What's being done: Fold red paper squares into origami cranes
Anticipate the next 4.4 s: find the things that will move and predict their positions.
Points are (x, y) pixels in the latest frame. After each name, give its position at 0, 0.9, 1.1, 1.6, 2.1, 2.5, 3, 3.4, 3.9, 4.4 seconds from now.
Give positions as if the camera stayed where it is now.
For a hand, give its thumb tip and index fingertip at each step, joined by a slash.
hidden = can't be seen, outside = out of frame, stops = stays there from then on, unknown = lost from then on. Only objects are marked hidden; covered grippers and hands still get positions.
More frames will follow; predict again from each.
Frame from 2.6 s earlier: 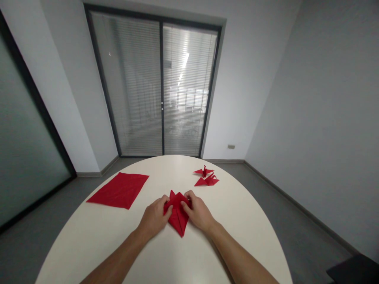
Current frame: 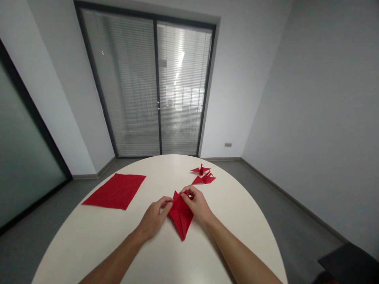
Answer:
left hand: (172, 203)/(175, 203) (173, 208)/(171, 210) (175, 206)/(174, 211) (173, 210)/(173, 209) (168, 207)/(170, 203) (166, 209)/(167, 210) (166, 205)/(166, 198) (169, 203)/(168, 205) (169, 201)/(165, 206) (168, 201)/(168, 202)
right hand: (182, 194)/(181, 194) (181, 194)/(179, 194) (183, 192)/(180, 190) (181, 191)/(180, 190) (176, 217)/(180, 190) (174, 222)/(179, 190) (179, 213)/(178, 203) (181, 209)/(178, 206) (181, 205)/(178, 205) (180, 205)/(179, 204)

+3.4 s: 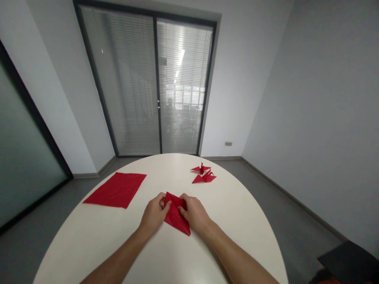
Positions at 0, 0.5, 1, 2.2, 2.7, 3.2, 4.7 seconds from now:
partly folded red origami paper: (176, 212) (175, 213) (175, 214) (171, 211) (173, 201) stops
left hand: (170, 201)/(169, 203) (169, 200)/(166, 205) (169, 200)/(168, 201) (159, 195)/(159, 190) (171, 212)/(176, 200) (169, 211)/(172, 198) (169, 207)/(173, 207)
right hand: (182, 208)/(179, 205) (182, 204)/(179, 203) (181, 204)/(179, 203) (175, 213)/(172, 210) (175, 216)/(174, 199) (174, 218)/(174, 200) (181, 203)/(178, 206)

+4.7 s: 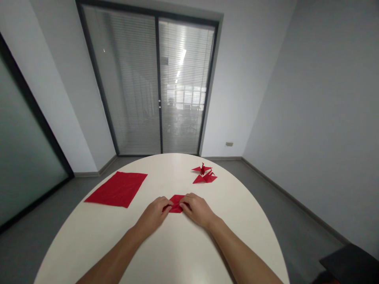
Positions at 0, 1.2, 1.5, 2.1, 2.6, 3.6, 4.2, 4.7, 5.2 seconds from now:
right hand: (182, 203)/(179, 206) (182, 207)/(179, 203) (181, 205)/(178, 198) (185, 201)/(181, 196) (185, 200)/(180, 198) (182, 204)/(179, 206) (181, 201)/(178, 202) (178, 208)/(174, 199) (174, 219)/(174, 199)

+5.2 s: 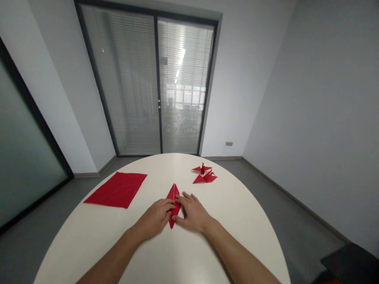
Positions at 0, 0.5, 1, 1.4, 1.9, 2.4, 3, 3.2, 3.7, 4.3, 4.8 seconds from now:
partly folded red origami paper: (174, 204) (170, 204) (171, 203) (171, 203) (173, 204) (173, 205) (173, 205) (173, 205) (173, 204) (172, 202) (171, 215)
left hand: (170, 212)/(177, 209) (170, 210)/(174, 206) (170, 209)/(174, 205) (171, 208)/(174, 207) (170, 206)/(172, 209) (166, 209)/(173, 209) (168, 208)/(172, 208) (168, 207)/(172, 207) (170, 211)/(174, 203) (168, 203)/(171, 201) (174, 210)/(172, 211)
right hand: (174, 220)/(174, 200) (179, 218)/(174, 208) (188, 207)/(183, 210) (190, 209)/(190, 211) (184, 206)/(183, 211) (184, 207)/(181, 209) (191, 208)/(184, 210) (191, 208)/(185, 209) (192, 204)/(185, 204) (186, 199)/(185, 198) (187, 202)/(187, 203)

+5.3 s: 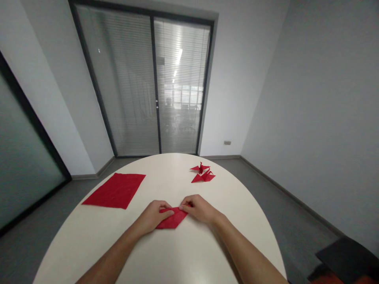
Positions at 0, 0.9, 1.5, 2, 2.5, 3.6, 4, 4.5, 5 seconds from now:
partly folded red origami paper: (171, 219) (171, 207) (172, 206) (172, 205) (173, 205) (168, 202) (169, 201) (173, 203) (174, 205)
left hand: (174, 212)/(173, 213) (179, 221)/(180, 204) (173, 217)/(169, 201) (174, 211)/(178, 203) (171, 206)/(176, 202) (166, 208)/(162, 194) (174, 216)/(174, 201) (170, 210)/(176, 203) (171, 209)/(175, 206)
right hand: (181, 207)/(180, 211) (183, 200)/(180, 202) (180, 211)/(177, 212) (180, 208)/(176, 210) (187, 204)/(181, 204) (171, 219)/(172, 199) (177, 216)/(176, 199) (181, 210)/(182, 209) (179, 208)/(175, 209)

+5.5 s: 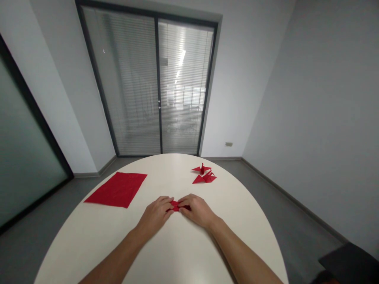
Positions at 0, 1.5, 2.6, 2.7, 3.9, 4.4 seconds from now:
right hand: (180, 208)/(175, 209) (188, 210)/(184, 208) (191, 212)/(185, 206) (191, 211)/(187, 208) (184, 210)/(179, 208) (186, 210)/(182, 210)

